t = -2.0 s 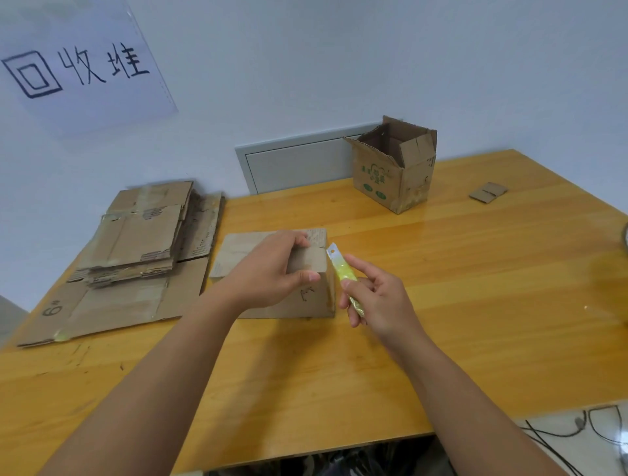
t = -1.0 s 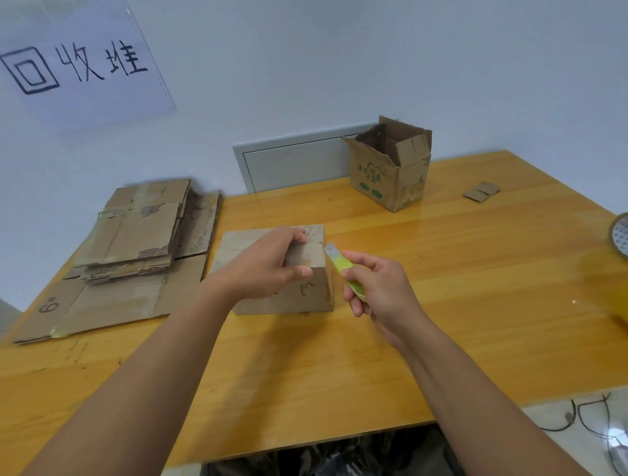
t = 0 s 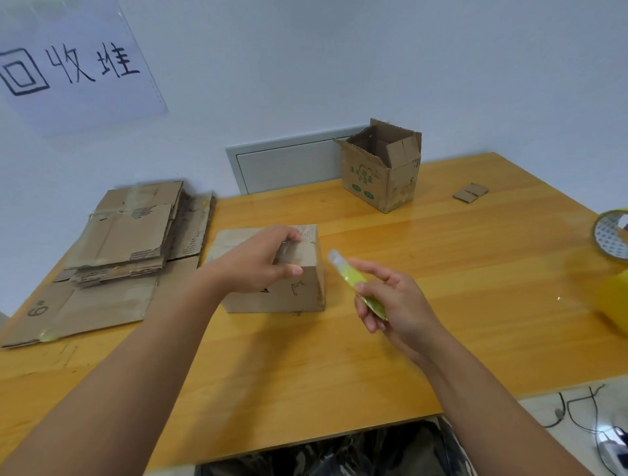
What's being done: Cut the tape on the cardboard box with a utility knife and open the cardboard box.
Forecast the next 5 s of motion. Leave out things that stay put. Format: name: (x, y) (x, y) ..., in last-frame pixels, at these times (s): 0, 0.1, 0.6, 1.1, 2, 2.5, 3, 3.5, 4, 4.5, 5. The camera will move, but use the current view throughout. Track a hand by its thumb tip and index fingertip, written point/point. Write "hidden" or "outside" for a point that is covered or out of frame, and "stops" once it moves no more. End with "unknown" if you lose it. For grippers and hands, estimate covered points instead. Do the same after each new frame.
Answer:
small plain brown cardboard box: (269, 271) (270, 270) (279, 264) (280, 263) (280, 261) (282, 261) (280, 260) (279, 263) stops
yellow utility knife: (355, 282) (363, 256) (324, 213) (353, 251) (332, 247) (343, 227) (342, 223) (353, 228) (349, 229) (346, 235) (347, 215)
left hand: (301, 267)/(302, 238) (298, 269)/(303, 238) (298, 269)/(304, 243) (302, 255)/(310, 245) (299, 244)/(304, 246) (300, 246)/(304, 247) (302, 243)/(305, 244) (304, 247)/(310, 222) (310, 236)/(313, 223) (309, 234)/(312, 223) (307, 222)/(312, 224)
right hand: (354, 286)/(344, 261) (358, 261)/(360, 235) (319, 223)/(321, 208) (355, 252)/(340, 251) (340, 228)/(339, 240) (353, 210)/(356, 226) (350, 225)/(341, 240) (360, 227)/(343, 221) (347, 223)/(350, 234) (346, 232)/(348, 236) (345, 211)/(346, 219)

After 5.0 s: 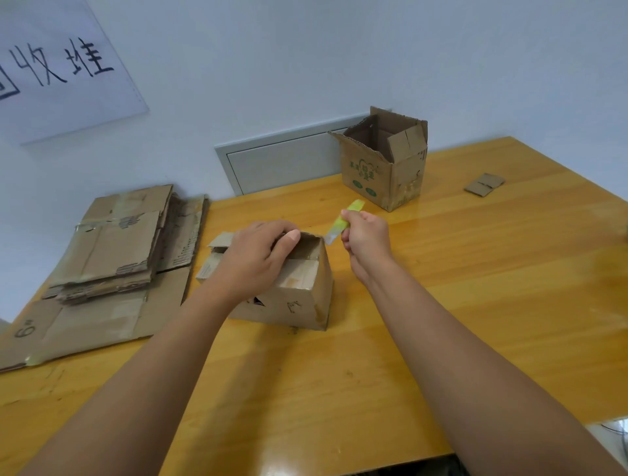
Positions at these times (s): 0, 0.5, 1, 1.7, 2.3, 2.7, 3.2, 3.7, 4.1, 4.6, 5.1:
small plain brown cardboard box: (272, 282) (270, 282) (268, 273) (263, 287) (248, 280) (251, 276) (246, 289) (251, 272) (247, 258) (236, 259) (232, 239)
yellow utility knife: (343, 222) (355, 222) (363, 292) (347, 303) (327, 318) stops
left hand: (297, 232)/(305, 233) (290, 231)/(296, 230) (290, 234)/(286, 219) (231, 248)/(217, 223) (240, 297)/(183, 247) (204, 292)/(175, 244) (174, 291)/(199, 275) (196, 298)/(182, 250) (153, 244)/(191, 245) (169, 226)/(175, 234) (167, 275)/(158, 216)
right hand: (343, 215)/(343, 225) (360, 214)/(356, 225) (371, 288)/(362, 282) (289, 249)/(298, 230) (265, 270)/(279, 220) (311, 268)/(309, 214) (320, 292)/(285, 248) (317, 245)/(311, 247) (306, 232)/(286, 220) (274, 268)/(276, 212) (290, 220)/(277, 246)

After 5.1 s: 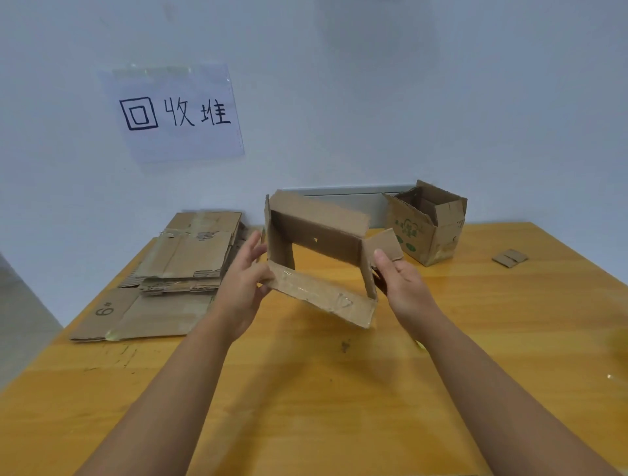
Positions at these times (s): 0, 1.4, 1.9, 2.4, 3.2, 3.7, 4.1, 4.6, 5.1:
small plain brown cardboard box: (324, 259) (318, 321) (317, 320) (319, 320) (321, 322) (326, 342) (321, 342) (321, 343) (323, 337)
left hand: (274, 276)/(265, 233) (311, 317)/(306, 290) (316, 324)/(309, 301) (319, 311)/(307, 289) (329, 335)/(306, 299) (314, 322)/(315, 298) (320, 328)/(312, 303) (298, 338)/(274, 312) (289, 328)/(289, 292)
right hand: (374, 252)/(356, 271) (340, 335)/(340, 321) (323, 313)/(327, 290) (335, 309)/(344, 287) (330, 307)/(345, 284) (334, 326)/(360, 317) (328, 328)/(332, 303) (350, 322)/(355, 328) (355, 315)/(357, 318)

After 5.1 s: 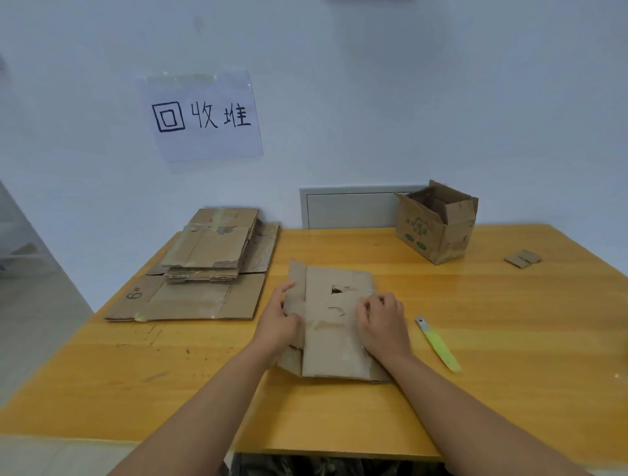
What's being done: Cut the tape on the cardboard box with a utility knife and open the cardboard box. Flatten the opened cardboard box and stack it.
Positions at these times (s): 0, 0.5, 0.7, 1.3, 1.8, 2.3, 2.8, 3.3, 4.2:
small plain brown cardboard box: (330, 322) (274, 267) (248, 252) (225, 241) (230, 247) (229, 249) (213, 233) stops
cardboard box with green print: (437, 223) (437, 223) (437, 223) (437, 223) (437, 223) (437, 223) (437, 223) (437, 223) (416, 234)
left hand: (299, 315)/(300, 281) (231, 264)/(229, 247) (207, 261)/(204, 240) (185, 238)/(187, 228) (213, 242)/(213, 231) (214, 246)/(214, 235) (249, 233)/(246, 225) (379, 243)/(369, 226) (398, 245)/(390, 221)
right hand: (362, 306)/(364, 310) (303, 271)/(313, 247) (271, 255)/(282, 231) (223, 238)/(244, 227) (219, 243)/(226, 229) (220, 245)/(228, 232) (268, 250)/(268, 225) (400, 254)/(406, 223) (421, 237)/(454, 206)

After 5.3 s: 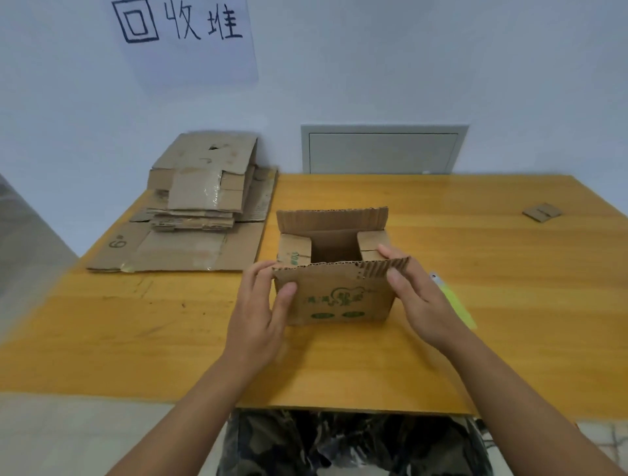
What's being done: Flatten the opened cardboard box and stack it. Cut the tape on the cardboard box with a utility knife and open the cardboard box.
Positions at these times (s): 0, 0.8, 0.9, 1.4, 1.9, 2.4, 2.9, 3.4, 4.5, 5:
yellow utility knife: (454, 301) (454, 301) (454, 301) (454, 301) (454, 301) (454, 301) hidden hidden (443, 290) (464, 204)
cardboard box with green print: (336, 268) (335, 274) (336, 278) (337, 281) (334, 278) (339, 271) (338, 237) (345, 257) (341, 234) (353, 269)
left hand: (290, 282)/(291, 266) (295, 250)/(294, 195) (296, 253)/(299, 208) (332, 275)/(305, 250) (332, 279)/(311, 247) (348, 272)/(321, 239) (314, 203)/(319, 230) (322, 233)/(329, 260) (343, 230)/(322, 202) (338, 226)/(343, 205)
right hand: (388, 272)/(375, 247) (383, 264)/(377, 248) (382, 264)/(392, 228) (361, 274)/(361, 245) (360, 275)/(367, 238) (389, 268)/(399, 231) (392, 247)/(409, 212) (396, 239)/(408, 219) (448, 288)/(451, 282) (463, 224)/(460, 209)

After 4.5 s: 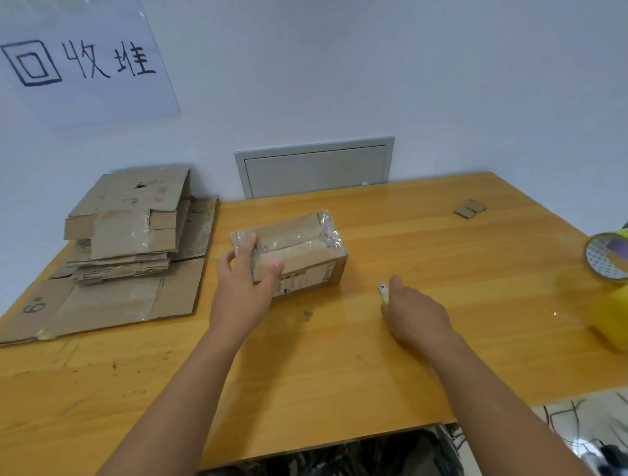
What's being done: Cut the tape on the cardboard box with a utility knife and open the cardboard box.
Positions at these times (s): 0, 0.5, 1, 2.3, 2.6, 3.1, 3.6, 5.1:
yellow utility knife: (386, 300) (385, 217) (337, 248) (295, 235) (296, 237) (296, 242) (300, 249) (325, 254)
cardboard box with green print: (290, 255) (308, 286) (317, 291) (318, 297) (319, 296) (319, 296) (318, 295) (317, 291)
left hand: (275, 258)/(252, 232) (271, 254)/(275, 232) (298, 265)/(294, 260) (285, 269)/(293, 261) (285, 269)/(293, 260) (286, 268)/(294, 262) (285, 268)/(294, 262) (286, 266)/(289, 263)
right hand: (390, 298)/(392, 291) (388, 237)/(382, 224) (327, 267)/(335, 239) (294, 237)/(286, 235) (292, 240)/(286, 228) (297, 249)/(288, 228) (301, 253)/(290, 237) (319, 259)/(335, 279)

